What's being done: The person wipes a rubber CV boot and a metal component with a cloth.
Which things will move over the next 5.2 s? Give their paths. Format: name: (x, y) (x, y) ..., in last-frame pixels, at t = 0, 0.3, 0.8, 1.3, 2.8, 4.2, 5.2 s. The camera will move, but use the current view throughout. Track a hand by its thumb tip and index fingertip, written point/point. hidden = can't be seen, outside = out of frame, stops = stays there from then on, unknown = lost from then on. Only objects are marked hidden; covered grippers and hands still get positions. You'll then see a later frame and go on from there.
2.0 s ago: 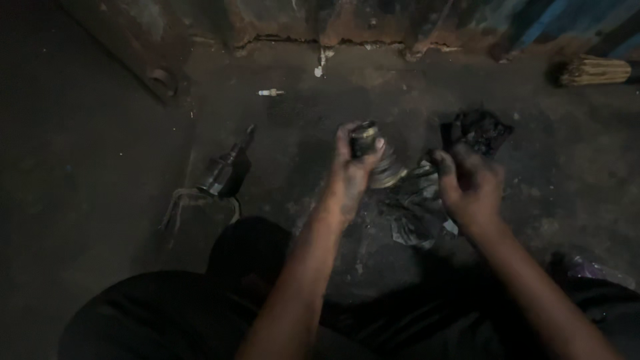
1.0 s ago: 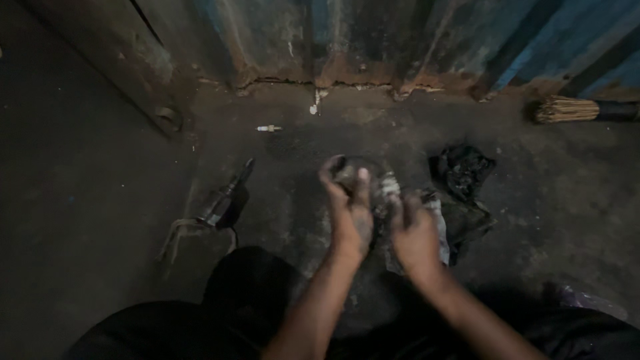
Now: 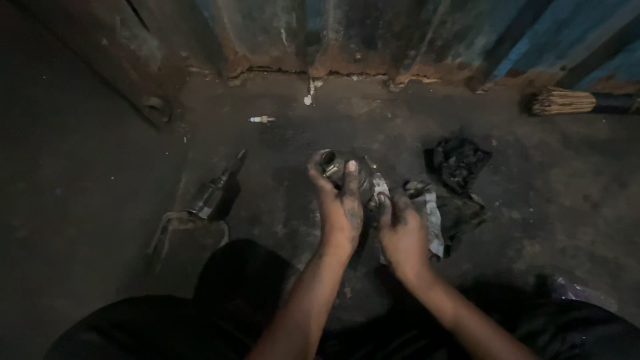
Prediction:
ribbed rubber CV boot: (345, 177) (354, 177) (366, 167) (361, 168) (346, 175) (386, 178) (377, 174)
flat metal scraper strip: (381, 190) (391, 179) (391, 178) (392, 185) (378, 198) (415, 176) (407, 178)
left hand: (356, 163)/(329, 151) (365, 163)/(340, 152) (386, 181)/(359, 143) (382, 177)/(350, 150) (374, 177)/(345, 155) (394, 193)/(371, 157) (396, 187)/(361, 157)
right hand: (388, 196)/(391, 190) (394, 186)/(395, 189) (400, 192)/(398, 187) (402, 195)/(396, 205) (404, 209)/(407, 203) (422, 185)/(416, 204) (412, 183)/(409, 186)

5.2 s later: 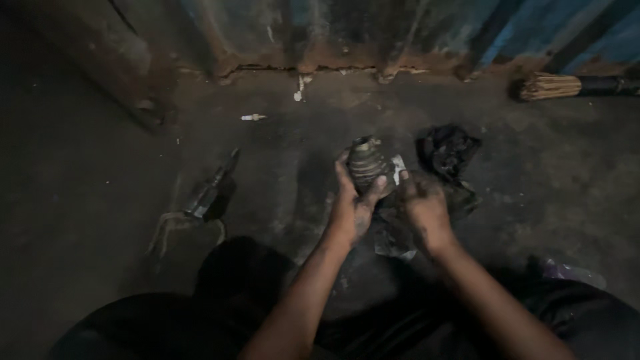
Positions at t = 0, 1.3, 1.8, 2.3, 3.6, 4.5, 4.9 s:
ribbed rubber CV boot: (369, 166) (368, 165) (377, 160) (377, 160) (380, 160) (385, 172) (382, 171)
left hand: (387, 178)/(354, 149) (383, 179)/(353, 148) (386, 179)/(366, 152) (392, 187)/(368, 147) (385, 177)/(377, 144) (388, 185)/(384, 161) (395, 188)/(381, 153)
right hand: (405, 173)/(402, 176) (400, 176)/(403, 176) (414, 166)/(406, 183) (415, 171)/(409, 174) (443, 170)/(447, 163) (438, 170)/(427, 190) (419, 178)/(431, 173)

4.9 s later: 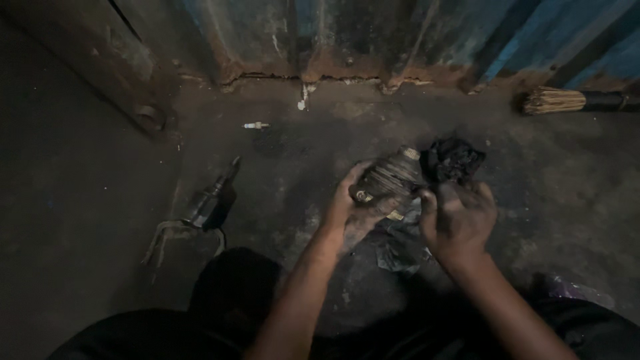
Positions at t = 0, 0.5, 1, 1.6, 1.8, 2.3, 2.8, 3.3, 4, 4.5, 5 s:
ribbed rubber CV boot: (388, 181) (395, 186) (388, 182) (392, 182) (396, 184) (400, 189) (402, 186) (396, 185) (392, 181) (374, 174) (313, 148)
flat metal scraper strip: hidden hidden (405, 192) (409, 188) (410, 187) (414, 183) hidden hidden hidden hidden hidden
left hand: (401, 199)/(387, 163) (414, 218)/(389, 160) (403, 215)/(371, 158) (408, 212)/(370, 156) (400, 217)/(370, 162) (397, 224)/(383, 162) (396, 219)/(377, 168) (404, 221)/(366, 168) (408, 204)/(367, 158) (394, 199)/(344, 154) (314, 156)/(304, 143)
right hand: (426, 189)/(438, 185) (440, 181)/(446, 196) (419, 199)/(429, 194) (430, 192)/(440, 182) (426, 190)/(438, 181) (424, 186)/(434, 200) (422, 195)/(421, 193) (414, 200)/(426, 201) (457, 186)/(453, 180) (437, 194)/(434, 207) (382, 273)/(362, 231)

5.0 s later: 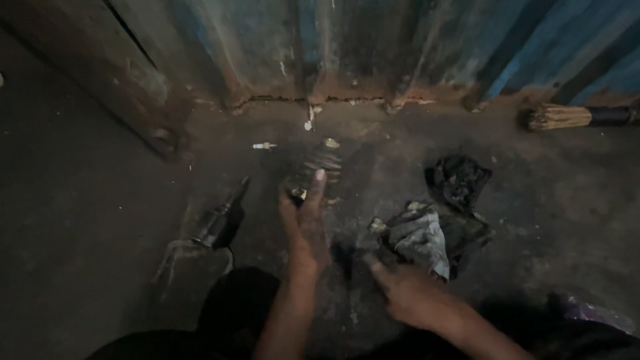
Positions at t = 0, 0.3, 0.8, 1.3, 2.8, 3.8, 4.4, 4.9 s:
ribbed rubber CV boot: (319, 174) (328, 187) (336, 189) (346, 195) (348, 204) (386, 224) (406, 232) (415, 235)
flat metal scraper strip: hidden (369, 268) (360, 306) stops
dirty grey cloth: (428, 238) (428, 238) (419, 251) (454, 232) (425, 234) (421, 240) (435, 245) (448, 226)
left hand: (320, 181)/(310, 169) (301, 179)/(328, 178) (311, 177)/(329, 174) (324, 181)/(331, 176) (325, 194)/(345, 194) (383, 208)/(380, 203) (420, 223)/(379, 191) (428, 245)/(409, 214)
right hand: (390, 296)/(369, 253) (381, 284)/(381, 242) (448, 242)/(438, 223) (509, 169)/(512, 171) (437, 200)/(454, 178) (416, 241)/(419, 197) (434, 242)/(441, 206) (463, 201)/(454, 190)

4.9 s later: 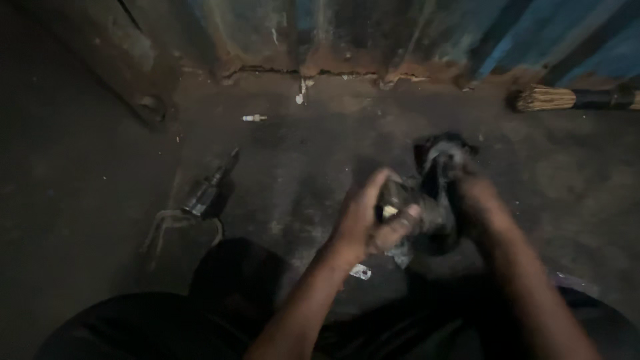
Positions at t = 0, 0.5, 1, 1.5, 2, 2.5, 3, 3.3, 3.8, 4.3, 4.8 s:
ribbed rubber CV boot: (403, 205) (376, 190) (364, 183) (367, 186) (372, 186) (372, 190) (358, 177) (351, 177) (361, 183) (373, 194) (388, 208)
dirty grey cloth: (434, 200) (468, 203) (442, 196) (414, 192) (420, 198) (415, 215) (403, 210) (404, 210) (436, 197) (405, 218) (410, 220)
left hand: (415, 214)/(397, 185) (364, 177)/(359, 171) (331, 177)/(345, 160) (345, 167)/(352, 162) (342, 175)/(357, 167) (346, 168)/(365, 180) (326, 159)/(356, 165) (318, 160)/(351, 165) (325, 169)/(344, 154) (356, 172)/(373, 173) (397, 200)/(374, 178)
right hand: (450, 176)/(442, 165) (543, 144)/(545, 148) (483, 174)/(476, 132) (427, 191)/(440, 142) (435, 194)/(434, 152) (426, 178)/(427, 160) (402, 200)/(440, 152) (404, 186)/(411, 176) (473, 166)/(470, 149) (408, 204)/(406, 176) (422, 189)/(417, 180)

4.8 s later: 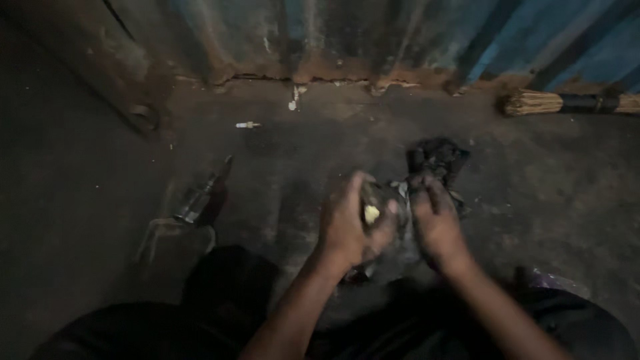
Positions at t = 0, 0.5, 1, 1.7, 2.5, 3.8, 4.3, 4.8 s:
ribbed rubber CV boot: (384, 210) (371, 204) (365, 196) (371, 191) (372, 198) (378, 197) (368, 192) (382, 202)
dirty grey cloth: (407, 222) (401, 226) (391, 226) (428, 204) (407, 234) (430, 193) (450, 195) (416, 215)
left hand: (392, 202)/(369, 181) (333, 182)/(367, 175) (357, 170)/(361, 176) (350, 171)/(356, 175) (353, 178)/(359, 173) (369, 177)/(363, 180) (357, 170)/(354, 172) (340, 182)/(377, 186)
right hand: (417, 191)/(413, 182) (408, 194)/(409, 182) (438, 177)/(434, 173) (490, 165)/(478, 153) (415, 204)/(415, 174) (477, 159)/(476, 159) (475, 154)/(474, 145) (424, 173)/(428, 158)

